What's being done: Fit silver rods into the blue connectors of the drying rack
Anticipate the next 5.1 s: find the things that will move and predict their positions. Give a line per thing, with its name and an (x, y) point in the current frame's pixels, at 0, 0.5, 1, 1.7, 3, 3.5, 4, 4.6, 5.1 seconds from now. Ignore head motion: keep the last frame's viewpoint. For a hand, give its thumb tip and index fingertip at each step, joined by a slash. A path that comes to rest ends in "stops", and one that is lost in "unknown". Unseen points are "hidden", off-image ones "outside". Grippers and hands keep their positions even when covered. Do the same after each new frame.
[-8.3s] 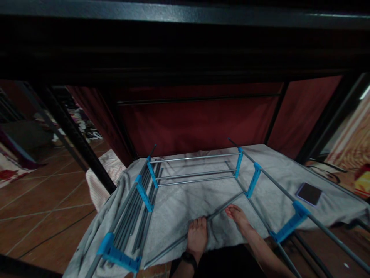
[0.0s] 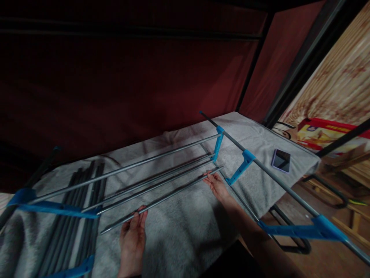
left hand: (138, 213)/(134, 217) (140, 212)/(133, 221) (142, 211)/(135, 222) (125, 218)/(125, 222) (126, 221)/(118, 226) (129, 219)/(119, 226) (138, 213)/(132, 221) (111, 230)/(117, 224) (129, 221)/(119, 233)
right hand: (209, 175)/(210, 175) (207, 176)/(210, 175) (212, 172)/(211, 174) (213, 174)/(213, 176) (211, 179)/(214, 176) (211, 179)/(213, 177) (212, 179)/(214, 176) (217, 171)/(214, 174) (212, 174)/(211, 175)

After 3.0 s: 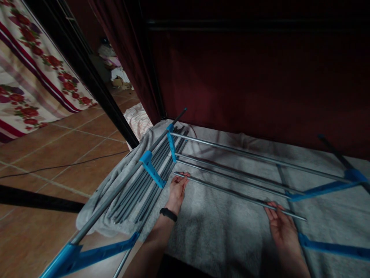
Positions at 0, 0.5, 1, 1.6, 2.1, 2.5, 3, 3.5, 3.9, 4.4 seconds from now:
left hand: (188, 176)/(182, 175) (190, 177)/(183, 176) (196, 179)/(191, 180) (178, 174)/(182, 174) (189, 178)/(182, 180) (197, 181)/(192, 184) (193, 180)/(191, 183) (197, 180)/(194, 182) (199, 183)/(196, 183) (200, 181)/(196, 183)
right hand: (277, 210)/(282, 211) (276, 210)/(279, 211) (276, 212)/(279, 210) (288, 209)/(279, 209) (280, 207)/(275, 207) (277, 207)/(274, 206) (281, 200)/(289, 207) (286, 203)/(295, 206) (280, 202)/(292, 206) (282, 202)/(292, 207)

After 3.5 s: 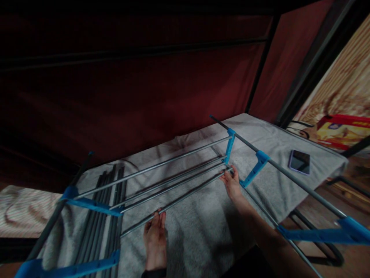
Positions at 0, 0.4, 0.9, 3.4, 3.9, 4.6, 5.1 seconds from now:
silver metal rod: (187, 195) (186, 195) (185, 196) (173, 203) (161, 201) (155, 189) (144, 186)
left hand: (159, 212)/(155, 219) (162, 213)/(158, 217) (161, 211)/(158, 217) (145, 202)/(138, 206) (158, 193)/(154, 193) (169, 196)/(168, 192) (165, 206)/(172, 197)

